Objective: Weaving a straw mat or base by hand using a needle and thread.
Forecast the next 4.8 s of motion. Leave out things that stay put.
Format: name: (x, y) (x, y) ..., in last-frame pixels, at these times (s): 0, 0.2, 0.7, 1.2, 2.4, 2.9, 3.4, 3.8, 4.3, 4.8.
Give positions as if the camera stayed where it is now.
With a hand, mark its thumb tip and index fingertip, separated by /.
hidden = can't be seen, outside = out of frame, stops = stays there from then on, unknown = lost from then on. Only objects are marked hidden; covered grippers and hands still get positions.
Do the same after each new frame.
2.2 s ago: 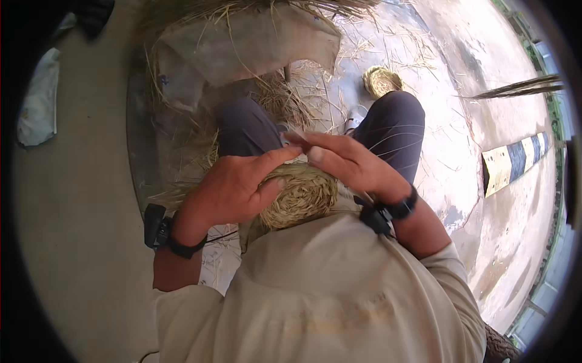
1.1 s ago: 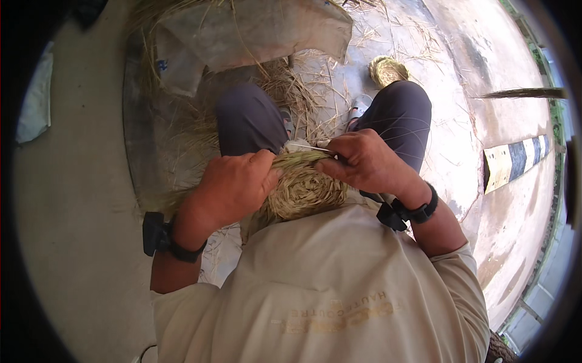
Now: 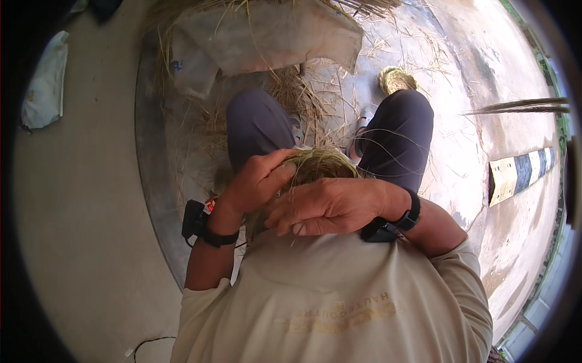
coiled woven straw base: (320, 169) (323, 165) (270, 131) (301, 143) (326, 168) (326, 171) (158, 144) (250, 172) (312, 191) (314, 189)
long metal needle with thread: (296, 234) (299, 241) (301, 197) (303, 158) hidden (300, 139) (509, 128) (457, 138) (347, 162) (330, 140)
left hand: (296, 168)/(297, 154) (300, 161)/(296, 157) (241, 126)/(241, 119) (272, 139)/(270, 130) (303, 167)/(304, 152) (303, 170)/(306, 155) (137, 147)/(133, 135) (215, 165)/(218, 142) (290, 173)/(304, 149) (300, 173)/(309, 151)
right hand: (299, 235)/(281, 234) (307, 231)/(294, 229) (448, 142)/(437, 131) (314, 176)/(314, 170) (326, 133)/(336, 134) (326, 121)/(312, 115) (517, 134)/(512, 122) (490, 126)/(485, 107) (357, 172)/(350, 172) (334, 135)/(339, 144)

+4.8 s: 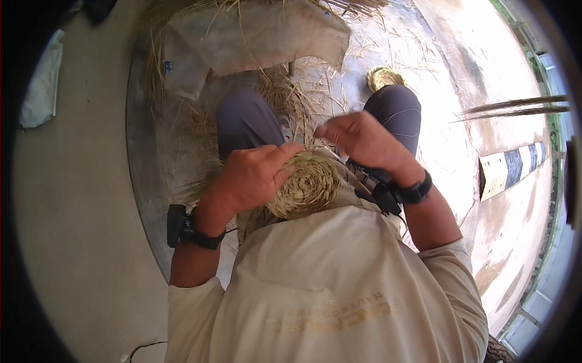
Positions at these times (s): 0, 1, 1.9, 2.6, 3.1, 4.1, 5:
coiled woven straw base: (304, 184) (305, 168) (237, 134) (299, 149) (309, 143) (269, 151) (308, 189)
long metal needle with thread: (317, 135) (270, 255) hidden (301, 168) hidden hidden (303, 125)
left hand: (289, 169)/(297, 147) (278, 171)/(276, 146) (204, 131)/(200, 127) (270, 147)/(263, 135) (283, 149)/(274, 133) (238, 149)/(236, 133) (280, 171)/(289, 141)
right hand: (322, 130)/(327, 140) (278, 243)/(259, 236) (467, 144)/(459, 133) (313, 179)/(311, 173) (311, 175)/(314, 180) (471, 112)/(438, 112) (317, 148)/(299, 134)

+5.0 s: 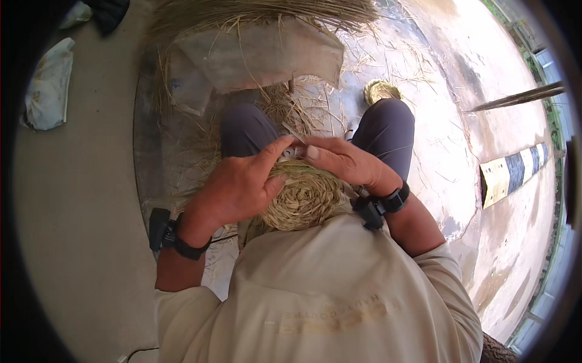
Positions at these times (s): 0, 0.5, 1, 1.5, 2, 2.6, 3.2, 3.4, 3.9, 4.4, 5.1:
coiled woven straw base: (301, 194) (303, 194) (303, 196) (301, 196) (299, 180) (255, 158) (274, 155) (285, 156) (291, 154) (283, 145) (319, 183)
long metal needle with thread: (296, 135) (391, 115) (363, 88) (381, 105) (246, 263) (276, 206) (301, 159) (286, 172) (284, 168) (276, 161) (291, 142)
left hand: (275, 178)/(284, 150) (285, 175)/(291, 153) (280, 179)/(288, 158) (269, 186)/(270, 171) (269, 183)/(269, 162) (224, 154)/(221, 153) (246, 151)/(242, 145) (254, 155)/(249, 144) (262, 157)/(257, 147) (256, 151)/(248, 138) (299, 180)/(296, 166)
right hand: (308, 155)/(293, 144) (375, 132)/(358, 152) (364, 95)/(355, 108) (370, 113)/(358, 127) (257, 259)/(245, 255) (416, 119)/(397, 126) (324, 184)/(320, 181) (293, 184)/(292, 179) (295, 188)/(302, 185) (294, 179)/(298, 186) (293, 134)/(301, 134)

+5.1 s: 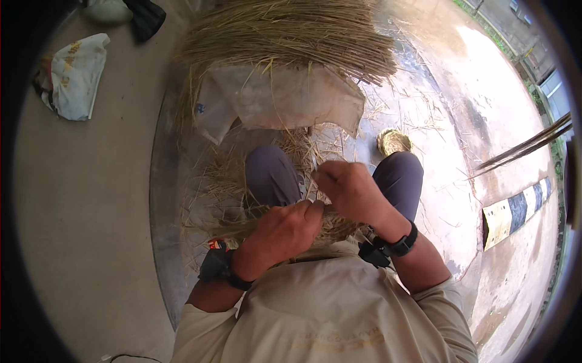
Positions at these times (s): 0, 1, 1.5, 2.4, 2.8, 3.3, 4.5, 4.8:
coiled woven straw base: (335, 227) (223, 186) (324, 234) (329, 236) (317, 251) (330, 222) (313, 203) (317, 201)
long metal needle with thread: (314, 189) (335, 195) (345, 198) (358, 196) (341, 230) (312, 281) (315, 212) (314, 216)
left hand: (316, 223)/(315, 210) (199, 184)/(196, 171) (306, 216)/(322, 194) (301, 226)/(306, 208) (307, 228)/(314, 211) (311, 217)/(308, 207) (289, 196)/(285, 188) (293, 200)/(288, 189)
right hand: (317, 182)/(324, 182) (501, 185)/(499, 191) (354, 216)/(345, 200) (355, 207)/(364, 219) (309, 231)/(297, 227) (312, 274)/(300, 270) (323, 223)/(321, 219) (322, 222)/(321, 219)

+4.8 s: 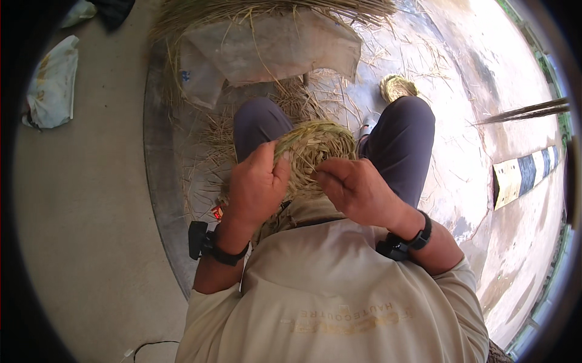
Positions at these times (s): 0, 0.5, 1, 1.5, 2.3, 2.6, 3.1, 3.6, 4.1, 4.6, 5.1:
coiled woven straw base: (315, 156) (318, 152) (336, 184) (277, 164) (221, 168) (326, 192) (330, 190) (329, 193) (335, 193) (332, 179) (254, 144)
long metal needle with thread: (312, 173) (315, 160) (318, 145) hidden hidden (303, 135) (383, 99) (345, 148) (318, 197) (286, 251) (296, 213)
left hand: (286, 157)/(280, 144) (291, 159)/(288, 143) (313, 181)/(317, 163) (251, 160)/(248, 146) (192, 165)/(188, 154) (300, 179)/(305, 148) (311, 173)/(321, 147) (299, 179)/(300, 160) (303, 178)/(307, 160) (304, 176)/(304, 160) (225, 140)/(224, 140)
right hand: (322, 180)/(321, 176) (317, 179)/(319, 182) (320, 132)/(330, 139) (504, 101)/(491, 74) (524, 148)/(527, 133) (328, 143)/(314, 135) (377, 103)/(355, 119) (351, 164)/(372, 173) (398, 82)/(378, 77) (300, 248)/(290, 246) (502, 157)/(500, 142)

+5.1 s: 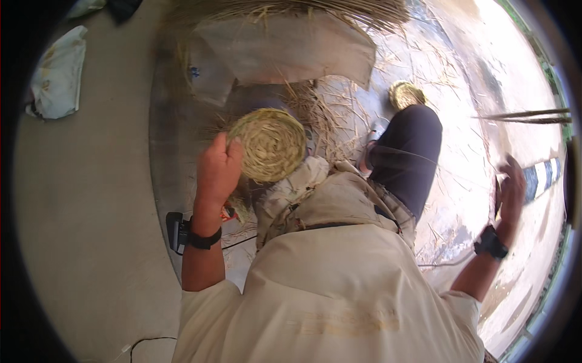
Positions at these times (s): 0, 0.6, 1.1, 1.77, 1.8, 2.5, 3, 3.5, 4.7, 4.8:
coiled woven straw base: (266, 145) (314, 159) (328, 159) (340, 155) (337, 156) (337, 183) (194, 154) (339, 191) (335, 191) (333, 192)
long metal needle with thread: (307, 217) (321, 171) (323, 176) hidden hidden hidden hidden (344, 150) (328, 157) (326, 157)
left hand: (237, 139)/(235, 139) (282, 151)/(281, 141) (297, 156)/(293, 147) (306, 165)/(304, 150) (307, 166)/(305, 150) (306, 177)/(308, 161) (171, 151)/(166, 145) (314, 171)/(323, 148) (346, 333)/(342, 309) outside
right hand: (508, 171)/(506, 156) (337, 190)/(334, 181) (333, 186)/(331, 181) (329, 179)/(332, 179) (329, 178)/(333, 176) (375, 102)/(350, 102) (535, 163)/(533, 162) (361, 170)/(353, 150) (339, 165)/(341, 156) (338, 166)/(340, 157)

